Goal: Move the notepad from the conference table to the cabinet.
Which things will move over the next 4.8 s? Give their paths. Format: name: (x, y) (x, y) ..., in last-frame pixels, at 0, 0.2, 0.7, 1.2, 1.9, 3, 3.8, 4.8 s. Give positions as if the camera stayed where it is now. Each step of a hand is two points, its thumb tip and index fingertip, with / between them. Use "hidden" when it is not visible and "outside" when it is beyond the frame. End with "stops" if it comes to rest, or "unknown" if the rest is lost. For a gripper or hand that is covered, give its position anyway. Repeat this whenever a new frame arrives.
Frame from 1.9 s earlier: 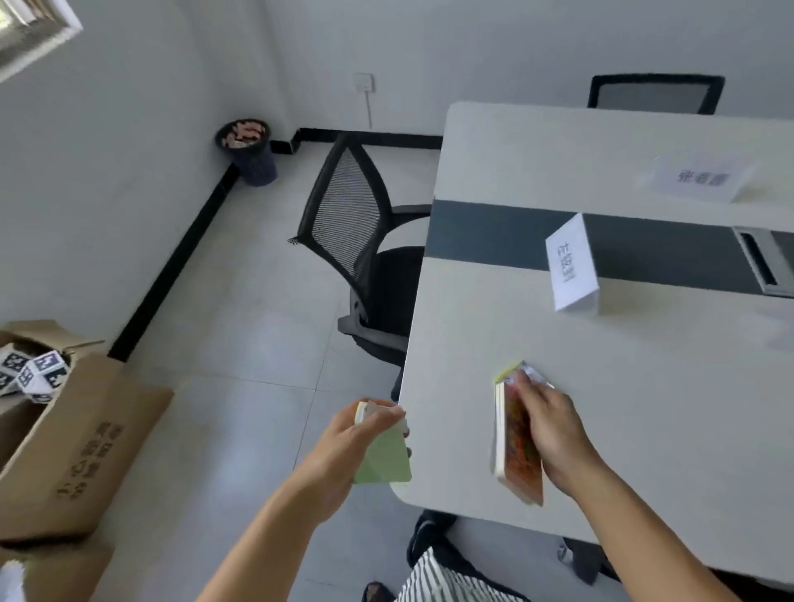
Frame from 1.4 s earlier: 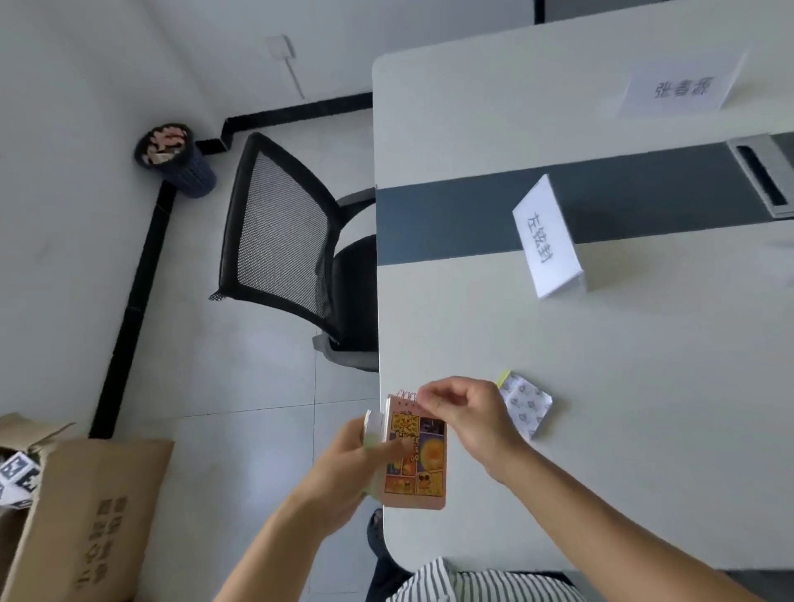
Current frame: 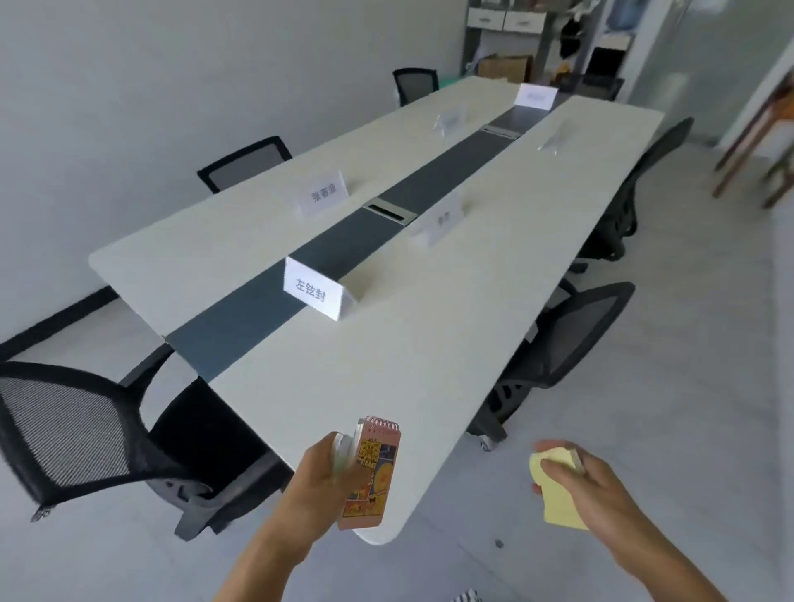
pink spiral notepad: (370, 474) (471, 479) (744, 510) outside outside outside (745, 55) (656, 36)
green sticky note pad: (342, 456) (447, 456) (716, 482) (777, 293) outside outside (736, 51) (650, 33)
yellow sticky note pad: (561, 488) (696, 563) outside outside outside outside outside (692, 32)
left hand: (362, 470)/(364, 465) (465, 479)/(456, 471) (746, 516)/(738, 503) outside outside outside (743, 55)/(745, 54) (656, 35)/(655, 36)
right hand: (544, 469)/(529, 456) (677, 538)/(660, 523) outside outside outside outside outside (685, 36)/(683, 36)

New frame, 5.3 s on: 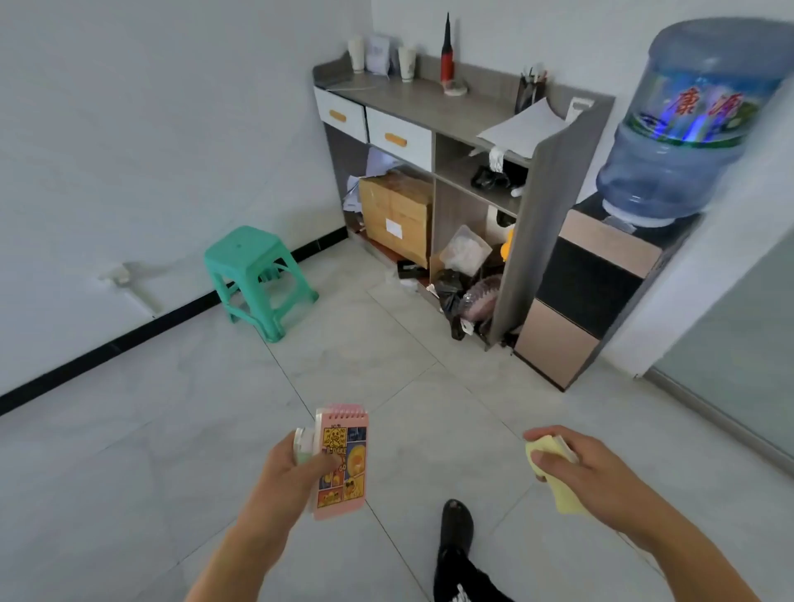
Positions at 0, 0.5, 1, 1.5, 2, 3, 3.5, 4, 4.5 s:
pink spiral notepad: (341, 460) (291, 280) (291, 166) (333, 114) (362, 93) (429, 88) (478, 97) (474, 91) (473, 91)
green sticky note pad: (303, 448) (264, 285) (275, 169) (319, 116) (353, 97) (423, 92) (472, 100) stops
yellow sticky note pad: (557, 473) (404, 221) (375, 153) (399, 95) (424, 74) (465, 71) hidden hidden hidden
left hand: (338, 459)/(343, 447) (289, 273)/(290, 269) (290, 158)/(291, 157) (332, 108)/(333, 107) (360, 88)/(363, 86) (425, 79)/(429, 81) (461, 89)/(469, 91) (459, 83)/(466, 79) (400, 71)/(396, 65)
right hand: (533, 452)/(522, 446) (394, 226)/(388, 225) (371, 160)/(369, 159) (397, 100)/(395, 101) (430, 79)/(427, 79) (452, 77)/(453, 84) (479, 93)/(488, 97) (478, 89)/(487, 90) (423, 84)/(428, 85)

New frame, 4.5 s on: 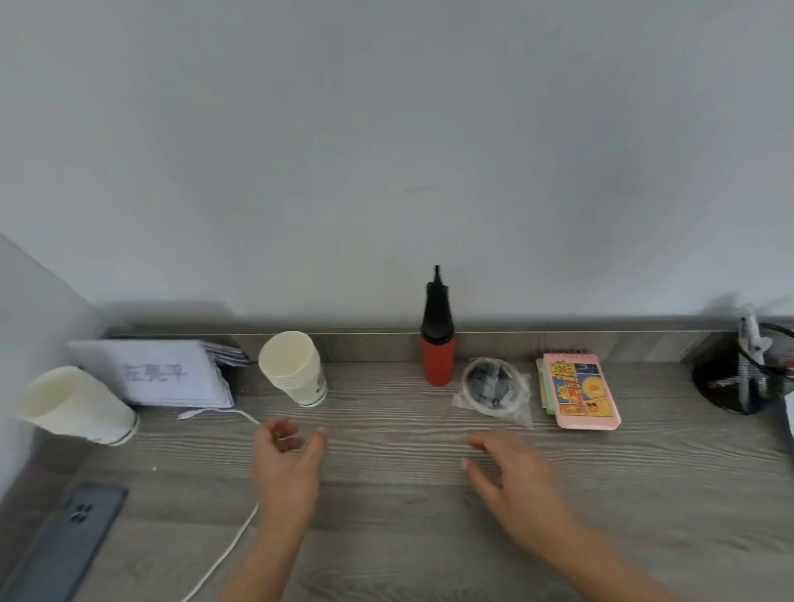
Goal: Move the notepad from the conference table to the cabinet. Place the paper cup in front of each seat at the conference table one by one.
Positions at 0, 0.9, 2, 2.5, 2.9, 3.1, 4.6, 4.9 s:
stack of white paper cups: (294, 369) (346, 396) outside outside hidden hidden hidden hidden
left hand: (321, 429)/(295, 418) (371, 434)/(342, 361) outside unknown
right hand: (465, 463)/(461, 442) (408, 508)/(423, 475) unknown

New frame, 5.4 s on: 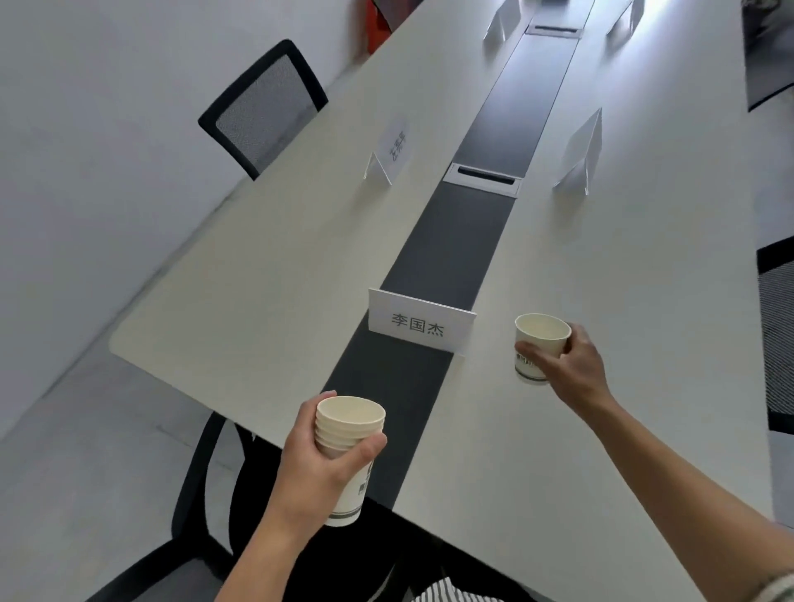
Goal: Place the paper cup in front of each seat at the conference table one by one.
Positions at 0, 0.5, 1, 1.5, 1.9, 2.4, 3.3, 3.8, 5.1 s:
stack of white paper cups: (347, 456) (370, 386) (386, 387) (526, 511) outside outside outside outside outside
white paper cup: (540, 346) (513, 323) stops
left hand: (383, 447)/(345, 394) (405, 378)/(364, 345) (422, 408)/(394, 350) (546, 590)/(556, 467) outside outside outside outside outside
right hand: (515, 345)/(543, 330) (494, 338)/(518, 326) (528, 365)/(532, 356) (565, 507)/(573, 512) outside outside outside outside outside

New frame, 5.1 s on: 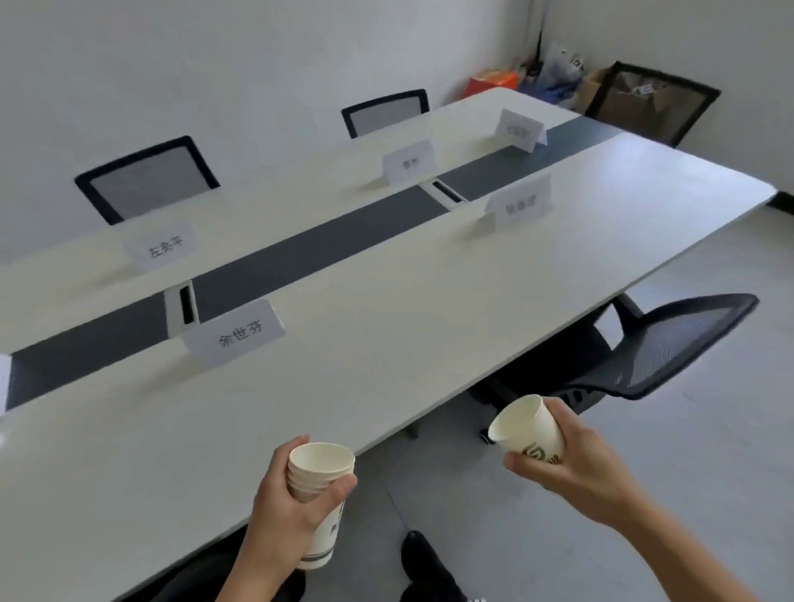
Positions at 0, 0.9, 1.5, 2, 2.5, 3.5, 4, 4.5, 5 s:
stack of white paper cups: (319, 496) (225, 344) (237, 342) (227, 334) (268, 359) (735, 420) outside outside outside
white paper cup: (528, 436) (323, 269) (309, 273) stops
left hand: (359, 485)/(322, 438) (245, 324)/(211, 335) (259, 323)/(221, 340) (253, 323)/(221, 327) (304, 386)/(263, 335) (763, 469)/(761, 406) outside outside outside
right hand: (503, 464)/(516, 417) (306, 270)/(321, 262) (305, 286)/(313, 268) (330, 283)/(332, 279) (317, 346)/(316, 346) outside outside outside outside

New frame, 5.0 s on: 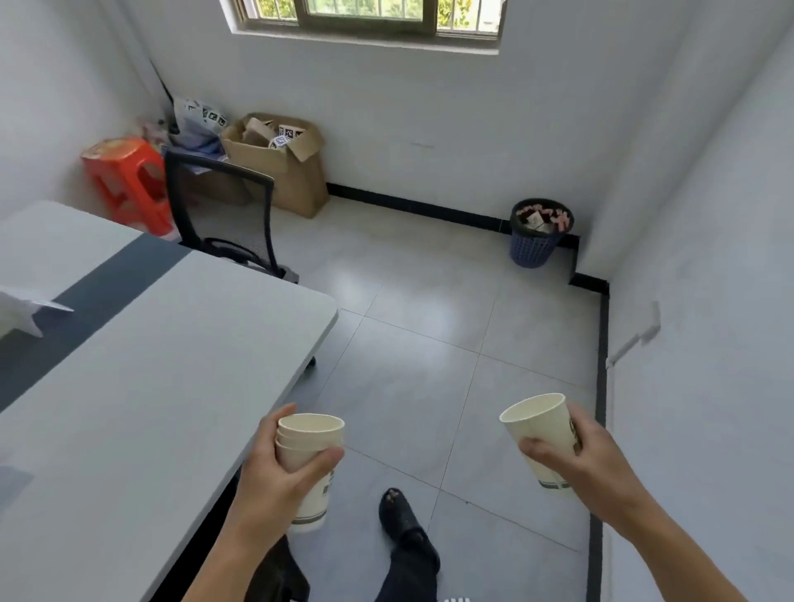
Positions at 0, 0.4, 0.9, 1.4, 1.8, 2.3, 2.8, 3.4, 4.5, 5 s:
stack of white paper cups: (309, 467) (282, 282) (188, 273) (134, 337) (22, 398) (32, 446) (50, 330) (278, 193) (299, 101) (255, 79)
white paper cup: (543, 438) (426, 243) (312, 196) (175, 239) (32, 340) (24, 386) (24, 389) (24, 389) hidden hidden
white paper cup: hidden hidden hidden hidden hidden hidden hidden hidden (308, 86) (297, 59)
left hand: (348, 456)/(306, 402) (304, 266)/(269, 252) (203, 246)/(154, 266) (139, 307)/(87, 349) (32, 369)/outside (37, 417)/(7, 462) (78, 310)/(31, 329) (306, 195)/(267, 181) (315, 101)/(300, 93) (267, 72)/(245, 77)
right hand: (529, 448)/(529, 415) (412, 253)/(420, 246) (306, 205)/(304, 202) (161, 242)/(180, 249) (32, 350)/(27, 340) (38, 401)/(25, 380) (90, 299)/(85, 299) (285, 196)/(285, 194) (311, 76)/(308, 83) (293, 51)/(291, 62)

